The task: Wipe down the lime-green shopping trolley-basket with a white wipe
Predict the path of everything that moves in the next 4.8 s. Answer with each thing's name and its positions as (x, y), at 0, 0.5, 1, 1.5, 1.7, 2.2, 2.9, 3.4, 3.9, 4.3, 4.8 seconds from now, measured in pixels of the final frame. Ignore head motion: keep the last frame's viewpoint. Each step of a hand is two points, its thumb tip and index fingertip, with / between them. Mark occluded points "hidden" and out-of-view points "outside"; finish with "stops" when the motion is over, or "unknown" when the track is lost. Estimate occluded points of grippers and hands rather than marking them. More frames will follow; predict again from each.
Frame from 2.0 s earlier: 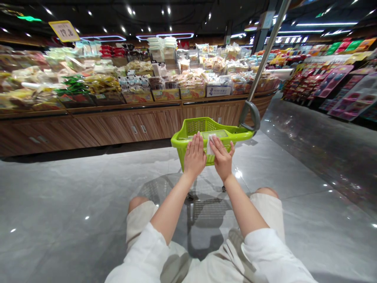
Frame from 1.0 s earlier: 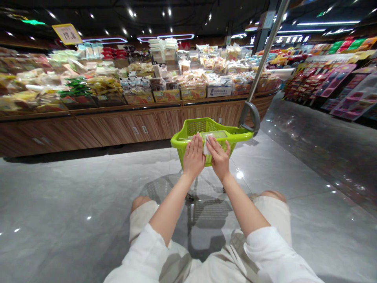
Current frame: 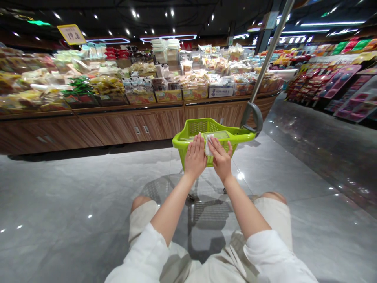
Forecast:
lime-green shopping trolley: (210, 145) (208, 145) (194, 147) (195, 146) stops
white wipe: (209, 145) (232, 141) (217, 153) (217, 149) (217, 150) (222, 149) (232, 147) (229, 147) (218, 151) stops
left hand: (205, 154)/(204, 137) (199, 154)/(197, 138) (204, 158)/(205, 139) (208, 158)/(210, 140) (211, 157)/(213, 139) (211, 156)/(214, 138) (216, 155)/(215, 138) (217, 154)/(215, 138) (216, 155)/(215, 138) stops
right hand: (216, 155)/(207, 142) (237, 147)/(229, 139) (224, 159)/(212, 145) (222, 159)/(218, 140) (225, 158)/(217, 141) (231, 158)/(221, 141) (236, 158)/(230, 140) (234, 158)/(227, 139) (228, 159)/(220, 142) (228, 159)/(221, 142) (223, 160)/(215, 144)

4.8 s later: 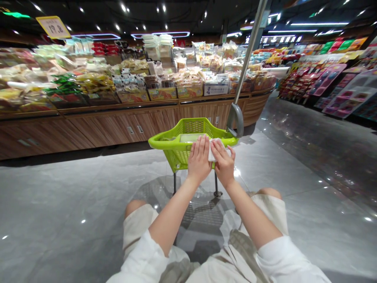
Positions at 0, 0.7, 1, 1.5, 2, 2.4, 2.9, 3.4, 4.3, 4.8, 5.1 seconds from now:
white wipe: (213, 150) (230, 147) (214, 149) (218, 147) (224, 144) (217, 146) (219, 145) (220, 146) (224, 143) (226, 143) (215, 145)
right hand: (220, 159)/(211, 143) (232, 158)/(227, 140) (222, 159)/(213, 143) (225, 156)/(217, 140) (230, 154)/(222, 138) (224, 155)/(217, 139) (227, 154)/(220, 138) (226, 155)/(218, 139) (229, 153)/(221, 136) (231, 153)/(223, 136) (224, 154)/(215, 138)

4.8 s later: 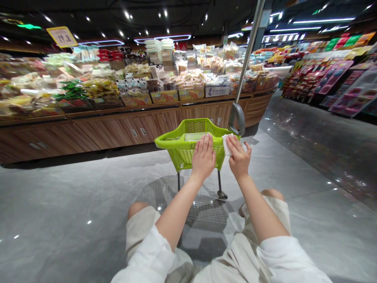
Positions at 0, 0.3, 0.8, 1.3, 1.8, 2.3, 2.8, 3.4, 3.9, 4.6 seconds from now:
lime-green shopping trolley: (198, 145) (197, 144) (197, 145) (197, 144) (197, 144) (197, 145) (197, 144) (190, 148) (187, 154) (189, 158)
white wipe: (227, 145) (216, 147) (217, 146) (221, 145) (227, 144) (231, 146) (247, 134) (218, 152) (175, 165) (195, 159)
left hand: (214, 151)/(213, 135) (214, 152)/(213, 136) (214, 152)/(213, 136) (214, 152)/(212, 136) (214, 152)/(212, 136) (215, 152)/(213, 135) (214, 152)/(212, 138) (183, 152)/(182, 147) (162, 155)/(153, 143) (143, 157)/(141, 142)
right hand: (232, 154)/(224, 137) (225, 155)/(216, 139) (226, 156)/(217, 139) (229, 154)/(219, 138) (232, 154)/(223, 138) (236, 157)/(230, 139) (244, 136)/(240, 133) (218, 157)/(209, 146) (185, 173)/(170, 164) (196, 159)/(188, 157)

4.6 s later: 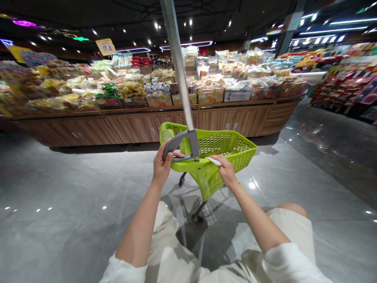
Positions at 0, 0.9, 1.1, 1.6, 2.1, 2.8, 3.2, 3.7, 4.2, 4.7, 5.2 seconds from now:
lime-green shopping trolley: (211, 159) (226, 161) (226, 162) (224, 163) stops
white wipe: (214, 161) (219, 162) (220, 162) (222, 164) (197, 138) (194, 144) (196, 143) (190, 134) (193, 133) (193, 140) (197, 141)
left hand: (172, 153)/(170, 140) (195, 157)/(179, 136) (196, 162)/(189, 138) (179, 154)/(184, 141) stops
right hand: (216, 162)/(208, 158) (225, 167)/(216, 157) (225, 167)/(216, 157) (227, 168)/(217, 159) (205, 145)/(190, 144) (204, 148)/(189, 150) (205, 146)/(189, 147) (204, 139)/(187, 138) (206, 139)/(188, 139) (204, 143)/(186, 143) (205, 149)/(187, 149)

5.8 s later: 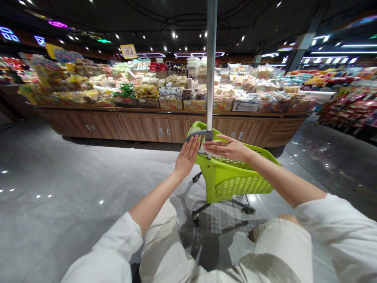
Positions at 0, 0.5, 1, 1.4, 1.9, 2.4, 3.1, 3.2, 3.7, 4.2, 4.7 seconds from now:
white wipe: (211, 146) (208, 143) (208, 137) (210, 148) (207, 147) (208, 147) (212, 144) (211, 152) (211, 150) stops
right hand: (217, 151)/(204, 150) (217, 146)/(204, 147) (219, 141)/(204, 140) (218, 152)/(205, 154) (217, 150)/(203, 150) (219, 150)/(205, 150) (218, 149)/(204, 149) (217, 158)/(204, 159) (215, 157)/(203, 156) (216, 155)/(205, 153) (217, 154)/(204, 152)

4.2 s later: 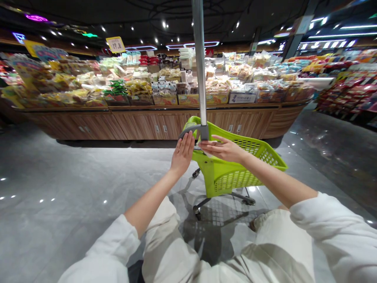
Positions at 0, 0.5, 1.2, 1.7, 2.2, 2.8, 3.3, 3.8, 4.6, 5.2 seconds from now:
white wipe: (206, 146) (205, 144) (206, 138) (204, 143) (206, 148) (205, 140) (205, 138) (202, 133) (206, 149) (210, 160)
right hand: (211, 151)/(199, 150) (212, 149)/(198, 149) (211, 145)/(197, 144) (209, 151)/(197, 150) (211, 155)/(198, 154) (215, 144)/(199, 144) (215, 142)/(198, 142) (213, 136)/(197, 135) (213, 153)/(198, 156) (218, 163)/(205, 160)

